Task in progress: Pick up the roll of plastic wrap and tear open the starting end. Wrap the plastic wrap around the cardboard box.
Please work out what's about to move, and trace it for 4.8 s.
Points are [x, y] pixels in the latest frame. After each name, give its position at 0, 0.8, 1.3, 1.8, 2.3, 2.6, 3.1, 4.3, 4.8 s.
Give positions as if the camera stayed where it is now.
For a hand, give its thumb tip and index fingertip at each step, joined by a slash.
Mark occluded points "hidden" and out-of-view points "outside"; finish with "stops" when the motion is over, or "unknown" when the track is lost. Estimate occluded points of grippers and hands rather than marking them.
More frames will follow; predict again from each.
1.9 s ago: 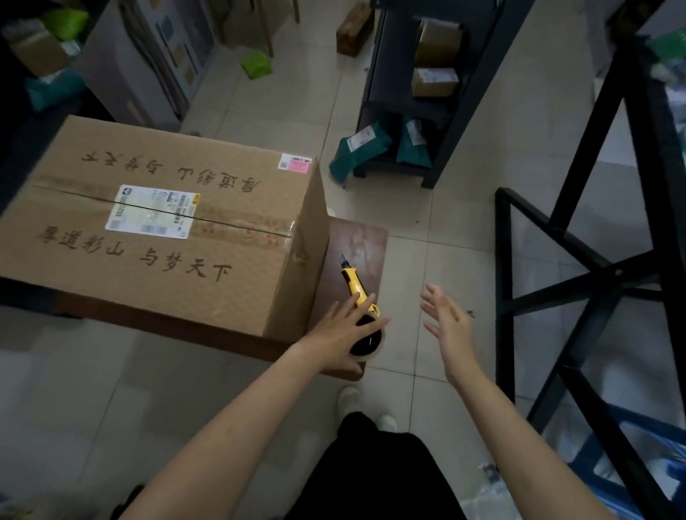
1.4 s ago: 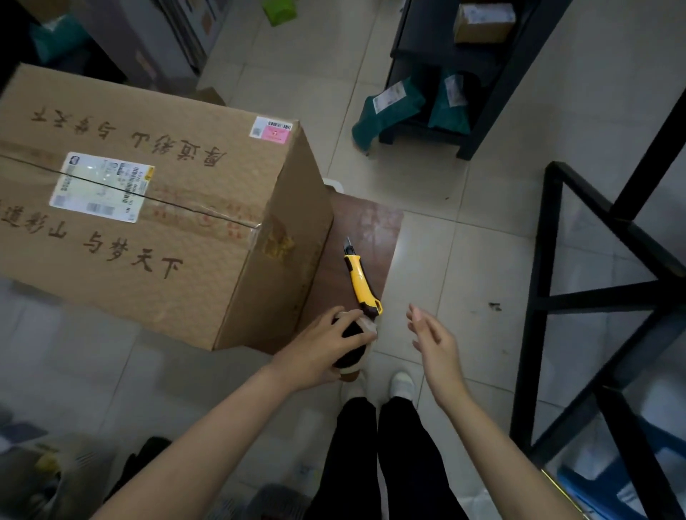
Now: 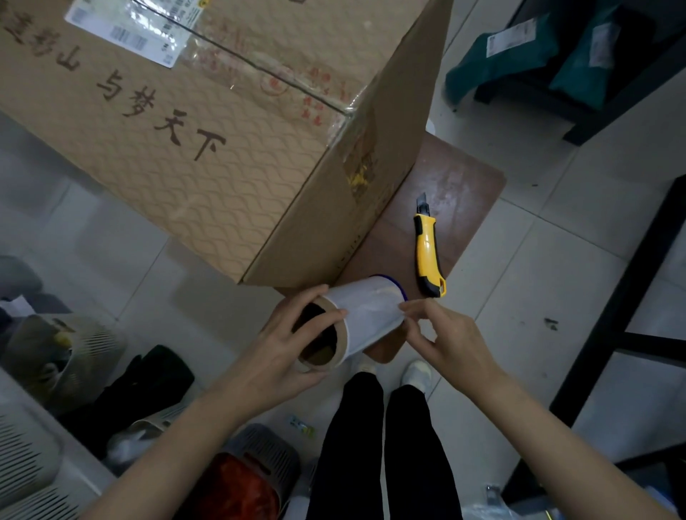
roll of clear plastic wrap: [350, 321] [333, 331] [337, 313] [348, 311] [353, 315] [342, 321] [326, 315] [294, 319] [293, 315]
left hand: [332, 366]/[343, 307] [346, 364]/[311, 288] [364, 335]/[296, 297] [342, 366]/[342, 274] [312, 366]/[367, 276] [359, 374]/[311, 310] [347, 325]/[284, 284] [317, 341]/[264, 306] [317, 344]/[274, 293]
right hand: [408, 321]/[405, 313] [397, 297]/[395, 303] [414, 265]/[412, 268] [426, 263]/[425, 266] [431, 268]/[430, 268] [423, 245]/[421, 245] [418, 222]/[410, 220] [392, 192]/[387, 194] [396, 172]/[402, 187]

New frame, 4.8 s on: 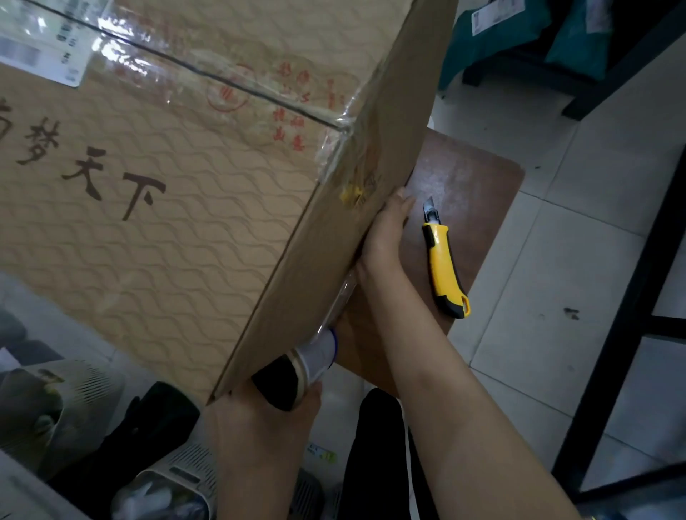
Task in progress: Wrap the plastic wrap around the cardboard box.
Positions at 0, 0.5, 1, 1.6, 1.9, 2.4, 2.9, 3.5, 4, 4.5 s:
roll of clear plastic wrap: [296, 368] [293, 371] [290, 374] [282, 364] [277, 366] [228, 412] [158, 391] [76, 371] [11, 305] outside

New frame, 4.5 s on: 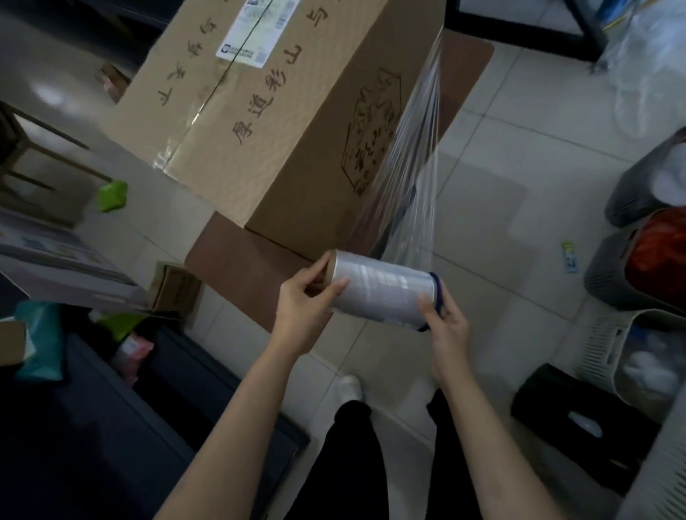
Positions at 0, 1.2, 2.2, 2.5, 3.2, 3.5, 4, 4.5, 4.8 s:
roll of clear plastic wrap: [381, 291] [232, 300] [175, 243] [166, 223] [160, 151] [157, 129] [179, 82] [225, 59] [247, 39]
left hand: [346, 281]/[332, 254] [207, 286]/[217, 265] [154, 228]/[185, 203] [145, 202]/[171, 184] [142, 128]/[174, 120] [142, 105]/[175, 102] [176, 64]/[202, 66] [229, 40]/[253, 54] [249, 22]/[274, 40]
right hand: [420, 295]/[431, 276] [247, 325]/[274, 316] [187, 270]/[204, 270] [177, 251]/[202, 256] [162, 179]/[180, 188] [157, 158]/[174, 169] [175, 108]/[183, 119] [215, 81]/[217, 84] [233, 55]/[236, 67]

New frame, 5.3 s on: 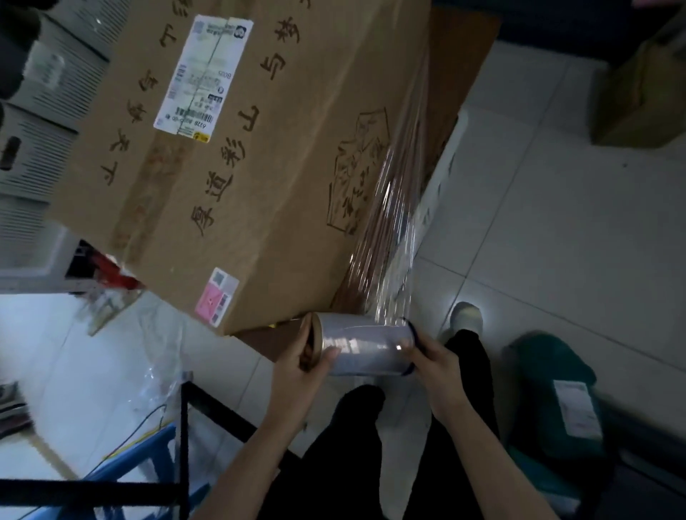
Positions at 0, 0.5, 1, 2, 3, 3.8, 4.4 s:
roll of clear plastic wrap: [358, 344] [276, 421] [202, 413] [107, 299] [105, 187] [133, 119] [174, 31]
left hand: [336, 347]/[314, 314] [248, 420]/[237, 380] [174, 406]/[178, 367] [77, 287]/[106, 260] [95, 166]/[124, 156] [127, 97]/[160, 102] [164, 2]/[195, 18]
right hand: [400, 343]/[402, 325] [316, 421]/[315, 418] [240, 425]/[246, 412] [134, 323]/[149, 316] [113, 220]/[136, 224] [125, 149]/[142, 156] [165, 63]/[180, 75]

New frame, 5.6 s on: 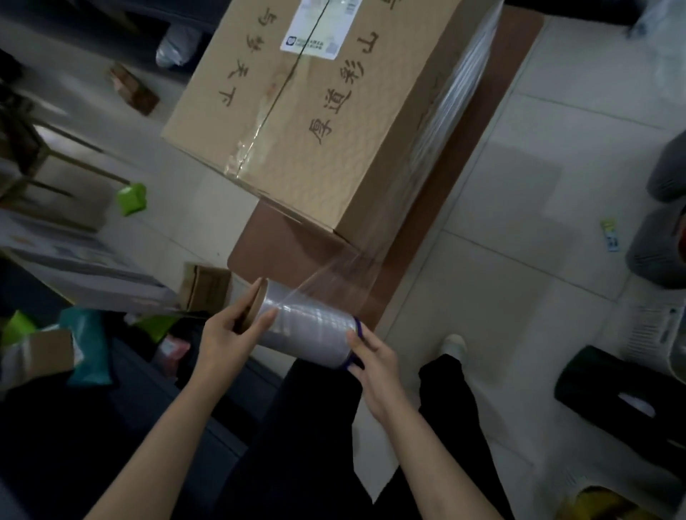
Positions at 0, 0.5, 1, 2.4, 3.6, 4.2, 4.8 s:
roll of clear plastic wrap: [304, 324] [252, 285] [226, 255] [168, 100] [255, 8] outside outside
left hand: [278, 311]/[268, 281] [229, 268]/[237, 233] [206, 235]/[221, 207] [155, 68]/[184, 62] outside outside outside
right hand: [346, 332]/[346, 319] [284, 312]/[291, 303] [254, 282]/[262, 276] [171, 135]/[188, 137] [240, 46]/[253, 59] outside outside

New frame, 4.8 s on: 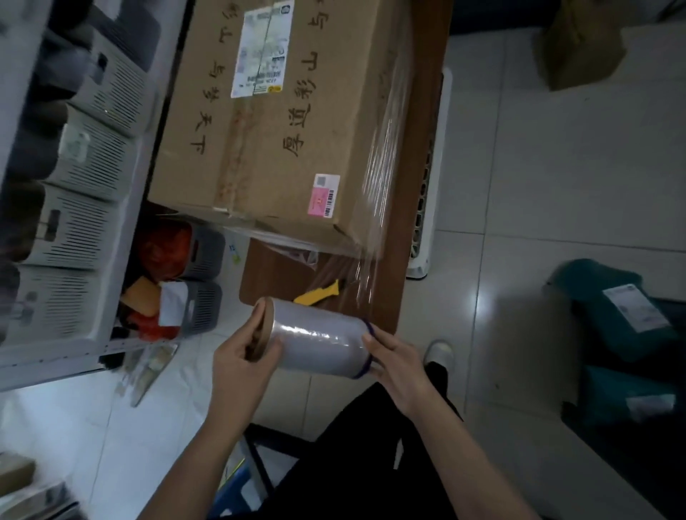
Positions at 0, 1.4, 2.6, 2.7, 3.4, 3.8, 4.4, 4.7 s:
roll of clear plastic wrap: [313, 338] [165, 266] [155, 149] [159, 146] [188, 107] [171, 57] outside outside
left hand: [279, 340]/[269, 299] [134, 257]/[145, 223] [125, 123]/[162, 115] [140, 122]/[168, 112] [180, 78]/[199, 84] [158, 24]/[178, 27] outside outside
right hand: [361, 335]/[355, 324] [203, 294]/[213, 284] [166, 194]/[183, 189] [166, 189]/[183, 185] [177, 142]/[197, 147] [166, 96]/[185, 104] outside/[203, 33] outside/[207, 8]

